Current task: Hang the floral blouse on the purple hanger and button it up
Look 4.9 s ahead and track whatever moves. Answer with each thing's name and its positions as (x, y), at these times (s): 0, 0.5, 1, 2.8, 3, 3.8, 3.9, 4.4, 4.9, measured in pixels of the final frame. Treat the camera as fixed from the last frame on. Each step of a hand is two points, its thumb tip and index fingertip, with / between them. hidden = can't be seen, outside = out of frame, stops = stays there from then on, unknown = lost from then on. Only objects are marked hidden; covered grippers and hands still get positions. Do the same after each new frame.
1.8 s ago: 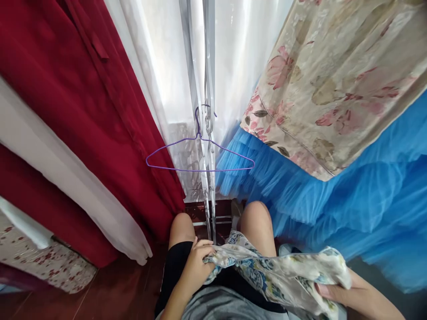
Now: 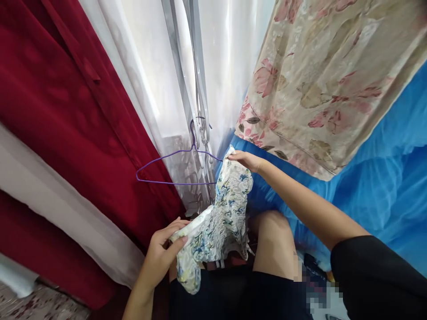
white blouse with blue flowers: (219, 227) (214, 203) (218, 204) (220, 200) (206, 199) (213, 207) (211, 209) (204, 208) (216, 199)
purple wire hanger: (190, 165) (190, 165) (198, 158) (238, 155) (219, 147) (213, 162) stops
left hand: (188, 234)/(190, 236) (155, 190)/(161, 188) (166, 166)/(173, 161) unknown
right hand: (228, 158)/(226, 161) (232, 162)/(227, 162) (231, 157)/(228, 164) (271, 180)/(269, 153) (255, 168)/(250, 145) (244, 242)/(245, 254) (238, 237)/(241, 245) (226, 232)/(233, 241) (225, 240)/(232, 250)

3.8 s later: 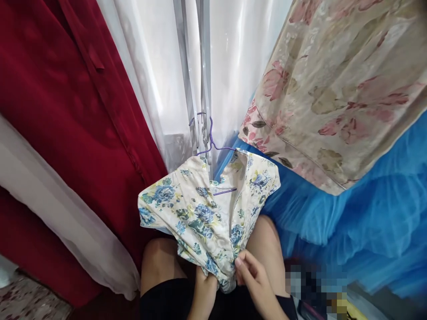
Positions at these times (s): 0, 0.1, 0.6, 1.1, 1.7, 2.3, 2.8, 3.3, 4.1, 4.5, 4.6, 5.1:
white blouse with blue flowers: (208, 213) (206, 215) (198, 213) (212, 205) (206, 211) (213, 218) (218, 202) (240, 214) (224, 273) (211, 257) (207, 249) (202, 220)
left hand: (216, 266)/(211, 251) (213, 266)/(208, 250) (193, 271)/(193, 264) (216, 255)/(214, 249) (216, 264)/(224, 268) (224, 179)/(223, 186) (141, 187)/(144, 194) (198, 209)/(200, 211) (214, 245)/(230, 244) (184, 264)/(174, 260) (174, 253)/(164, 252) (157, 192)/(159, 190)
right hand: (238, 256)/(238, 270) (232, 250)/(235, 259) (218, 242)/(226, 254) (217, 252)/(224, 264) (220, 168)/(220, 178) (225, 180)/(228, 190) (217, 211)/(224, 221) (266, 215)/(264, 220) (222, 272)/(213, 256) (242, 260)/(235, 253) (239, 244)/(236, 240) (226, 187)/(222, 182)

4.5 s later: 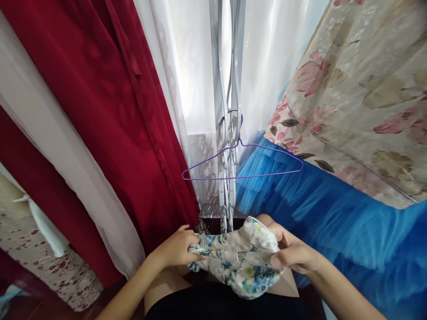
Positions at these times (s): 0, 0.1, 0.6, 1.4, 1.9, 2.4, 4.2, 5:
white blouse with blue flowers: (237, 258) (232, 249) (225, 218) (237, 216) (253, 219) (240, 216) hidden (221, 214)
purple wire hanger: (242, 160) (242, 160) (242, 160) (242, 160) (242, 160) (242, 160) hidden (230, 159)
left hand: (207, 260)/(197, 255) (196, 248)/(187, 245) (182, 187)/(183, 185) (212, 170)/(209, 168) (189, 168)/(189, 174) (175, 180)/(181, 180) unknown
right hand: (276, 266)/(266, 257) (272, 248)/(266, 243) (251, 187)/(247, 182) (287, 180)/(297, 156) unknown

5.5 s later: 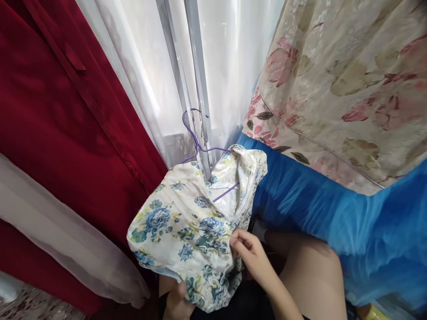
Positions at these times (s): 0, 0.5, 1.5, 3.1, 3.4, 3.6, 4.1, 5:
white blouse with blue flowers: (199, 227) (207, 213) (201, 209) (193, 205) (211, 212) (214, 219) (233, 231) (251, 222)
left hand: (173, 270)/(182, 238) (217, 259)/(201, 250) (222, 262)/(226, 268) unknown
right hand: (232, 237)/(237, 248) (238, 259)/(237, 266) (215, 215)/(211, 226) (212, 221)/(221, 231) (214, 207)/(209, 208) (218, 202)/(217, 187) (227, 250)/(223, 249) (273, 172)/(275, 171)

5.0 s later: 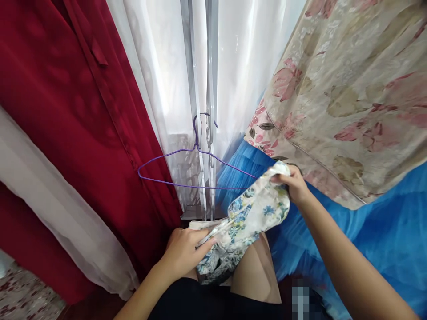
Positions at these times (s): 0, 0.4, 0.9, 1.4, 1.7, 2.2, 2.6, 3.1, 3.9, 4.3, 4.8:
white blouse with blue flowers: (244, 222) (203, 219) (205, 213) (210, 210) (208, 212) (155, 254) (144, 277) (210, 213) (203, 219) (203, 217) (223, 202)
purple wire hanger: (198, 167) (198, 167) (198, 167) (197, 162) (194, 161) (92, 208) (144, 235) (233, 156) (216, 163) stops
left hand: (214, 239)/(205, 253) (165, 218)/(165, 228) (145, 194)/(151, 192) (154, 159)/(153, 157) (159, 165)/(158, 168) (114, 158)/(123, 177) (218, 181)/(211, 204) unknown
right hand: (268, 179)/(270, 178) (223, 165)/(222, 167) (225, 169)/(225, 168) (233, 165)/(229, 173) (269, 176)/(270, 191) (211, 255)/(201, 237) (212, 229)/(218, 190) (270, 193)/(274, 170) (262, 234)/(262, 238) (225, 234)/(228, 249) (215, 244)/(220, 259)

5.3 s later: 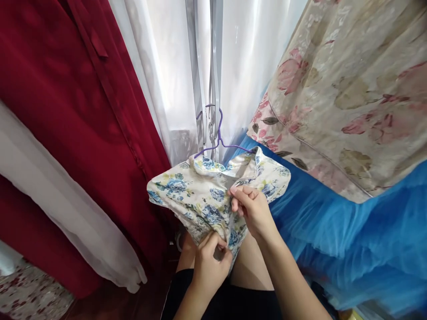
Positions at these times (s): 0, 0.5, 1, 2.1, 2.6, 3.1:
white blouse with blue flowers: (215, 200) (219, 196) (223, 194) (256, 231) (255, 271) (225, 228)
left hand: (223, 247)/(223, 251) (217, 213)/(220, 203) (189, 149)/(192, 155) (251, 226)/(257, 232) (240, 271)/(232, 280) (171, 210)/(174, 207)
right hand: (231, 185)/(229, 195) (233, 176)/(233, 187) (227, 180)/(231, 188) (247, 228)/(240, 231) (263, 249)/(253, 257) (249, 210)/(241, 196)

